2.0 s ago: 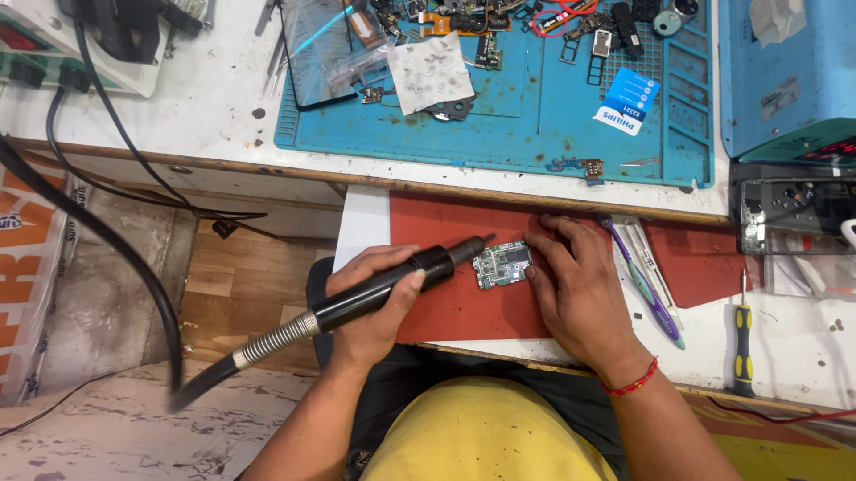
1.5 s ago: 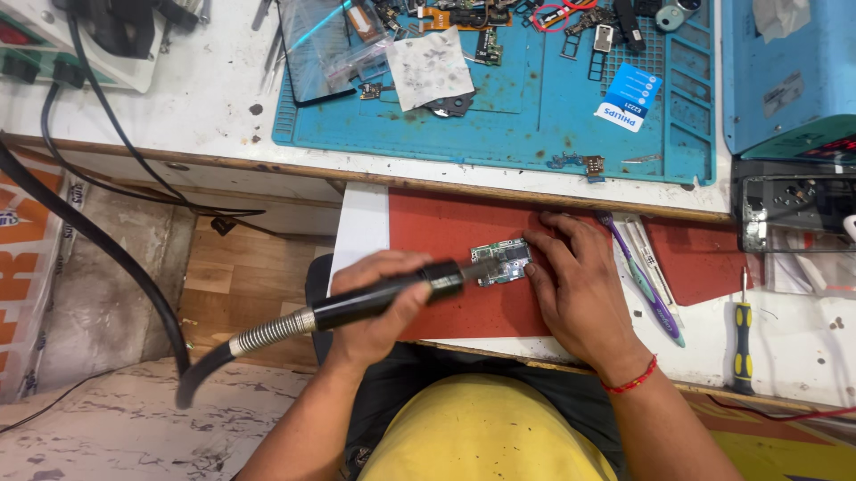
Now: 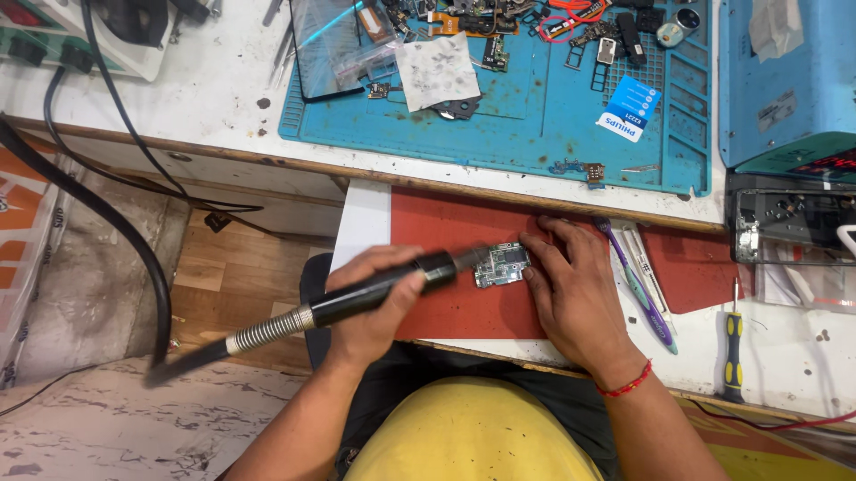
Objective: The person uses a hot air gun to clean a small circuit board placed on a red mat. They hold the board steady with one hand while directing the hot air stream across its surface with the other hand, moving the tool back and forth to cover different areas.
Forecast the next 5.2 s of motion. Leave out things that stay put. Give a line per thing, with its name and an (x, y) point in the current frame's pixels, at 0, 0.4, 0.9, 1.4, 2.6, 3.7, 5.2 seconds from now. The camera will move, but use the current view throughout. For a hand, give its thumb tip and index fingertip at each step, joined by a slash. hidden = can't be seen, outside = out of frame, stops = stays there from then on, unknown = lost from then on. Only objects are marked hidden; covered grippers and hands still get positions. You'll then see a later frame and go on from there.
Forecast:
black hot air gun: (369, 295) (373, 302) (371, 294) (370, 298) (377, 298) (389, 302) (369, 291)
left hand: (419, 279)/(415, 258) (428, 293)/(426, 272) (419, 275)/(416, 256) (419, 274)/(411, 256) (428, 285)/(423, 263) (440, 294)/(433, 272) (419, 273)/(413, 254)
right hand: (528, 270)/(524, 235) (529, 270)/(526, 234) (536, 268)/(513, 233) stops

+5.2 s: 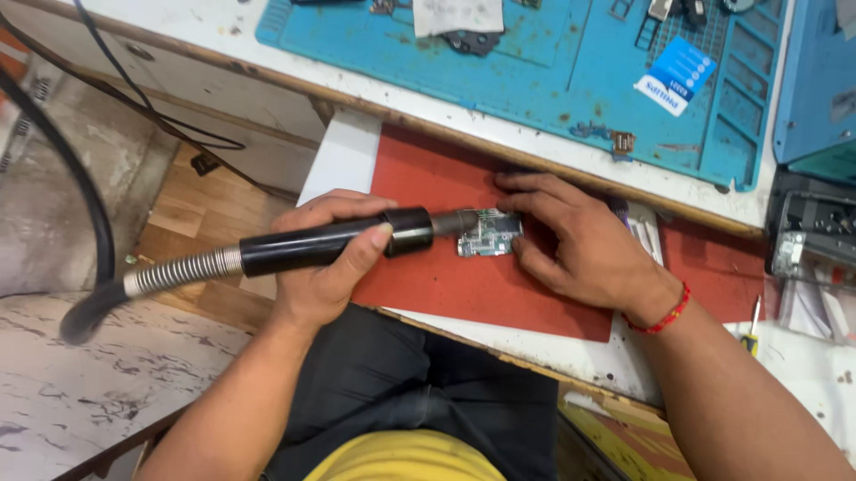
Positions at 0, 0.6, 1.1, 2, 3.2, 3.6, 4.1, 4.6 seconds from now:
black hot air gun: (318, 244) (336, 257) (323, 241) (331, 253) (320, 234) (332, 249) (331, 247) (322, 241)
left hand: (383, 233)/(382, 211) (403, 251)/(398, 221) (388, 224)/(380, 198) (397, 245)/(395, 219) (384, 217)/(379, 192) (399, 243)/(397, 215) (399, 238)/(397, 211) (384, 222)/(383, 202)

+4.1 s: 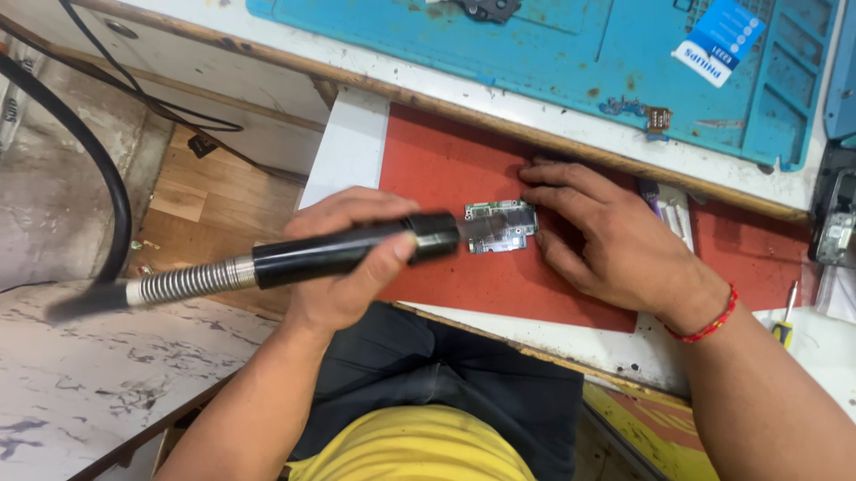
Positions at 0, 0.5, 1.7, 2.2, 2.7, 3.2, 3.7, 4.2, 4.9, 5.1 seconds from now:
black hot air gun: (337, 253) (327, 245) (325, 237) (327, 244) (335, 260) (332, 265) (318, 245) (318, 248) (323, 250) (325, 246)
small green circuit board: (502, 224) (501, 227) (497, 225) (499, 225) (500, 226) (512, 224) (516, 222) (519, 220) (510, 224) (509, 224)
left hand: (410, 241)/(407, 210) (393, 224)/(392, 200) (391, 218)/(390, 192) (392, 231)/(396, 203) (404, 252)/(401, 219) (402, 250)/(399, 221) (387, 216)/(379, 191) (389, 221)/(385, 200) (393, 234)/(388, 206) (394, 232)/(389, 204)
right hand: (543, 236)/(526, 190) (544, 240)/(530, 196) (538, 235)/(526, 188) (541, 236)/(529, 190) (550, 236)/(538, 192) (548, 238)/(534, 192) (536, 254)/(525, 191) (542, 253)/(526, 190) (546, 247)/(527, 184) (546, 238)/(529, 186)

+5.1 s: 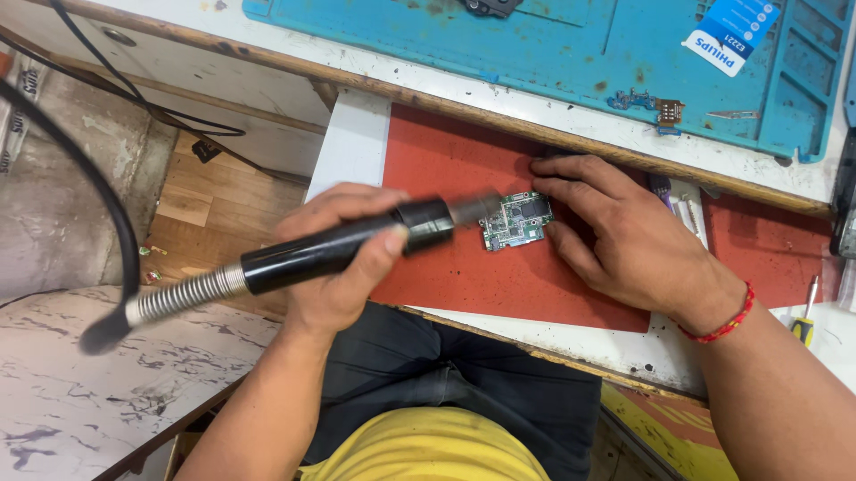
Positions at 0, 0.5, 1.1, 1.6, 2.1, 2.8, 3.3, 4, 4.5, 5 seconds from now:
black hot air gun: (329, 251) (347, 265) (338, 246) (333, 250) (325, 254) (326, 250) (335, 262) (317, 253) (322, 282) (315, 273)
left hand: (398, 234)/(392, 205) (420, 268)/(420, 230) (410, 224)/(397, 192) (400, 228)/(394, 200) (392, 233)/(389, 207) (396, 224)/(388, 199) (403, 250)/(399, 220) (386, 241)/(388, 220) (393, 276)/(391, 242) (383, 254)/(379, 230)

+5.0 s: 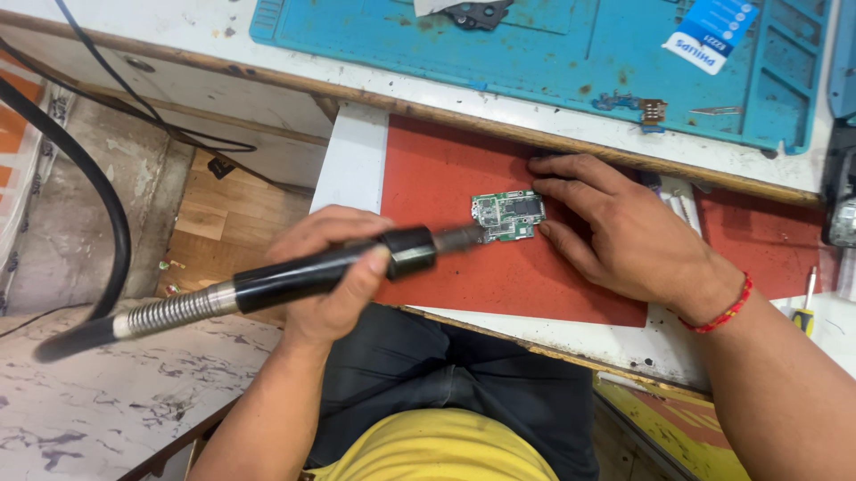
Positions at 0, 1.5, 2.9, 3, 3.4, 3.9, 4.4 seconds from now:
black hot air gun: (318, 274) (317, 255) (338, 273) (335, 262) (342, 272) (331, 269) (317, 259)
left hand: (383, 255)/(379, 232) (390, 246)/(384, 218) (408, 277)/(404, 236) (405, 247)/(390, 215) (410, 270)/(405, 232) (401, 257)/(392, 224) (384, 240)/(380, 213)

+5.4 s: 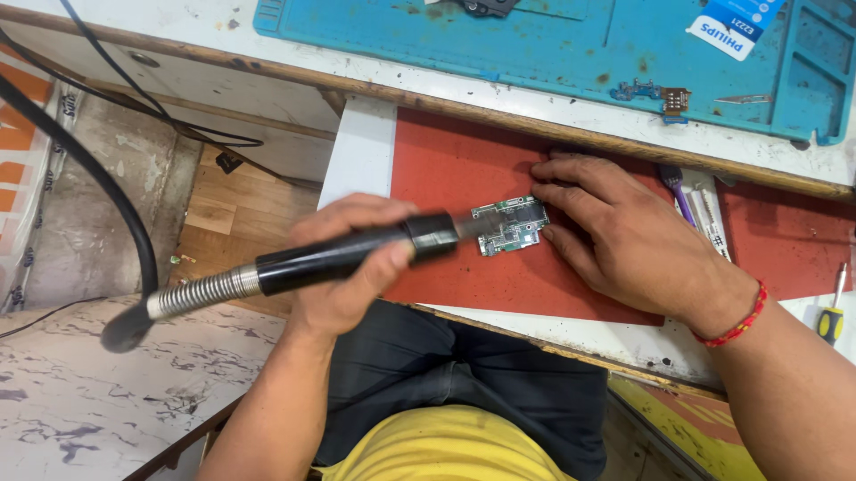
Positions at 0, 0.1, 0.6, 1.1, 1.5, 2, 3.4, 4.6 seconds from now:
black hot air gun: (340, 257) (343, 274) (340, 260) (337, 254) (338, 270) (333, 271) (331, 258) (347, 267)
left hand: (404, 250)/(400, 213) (413, 275)/(413, 235) (410, 251)/(402, 217) (405, 241)/(395, 208) (408, 267)/(403, 228) (401, 265)/(398, 232) (396, 250)/(394, 221) (413, 263)/(409, 224)

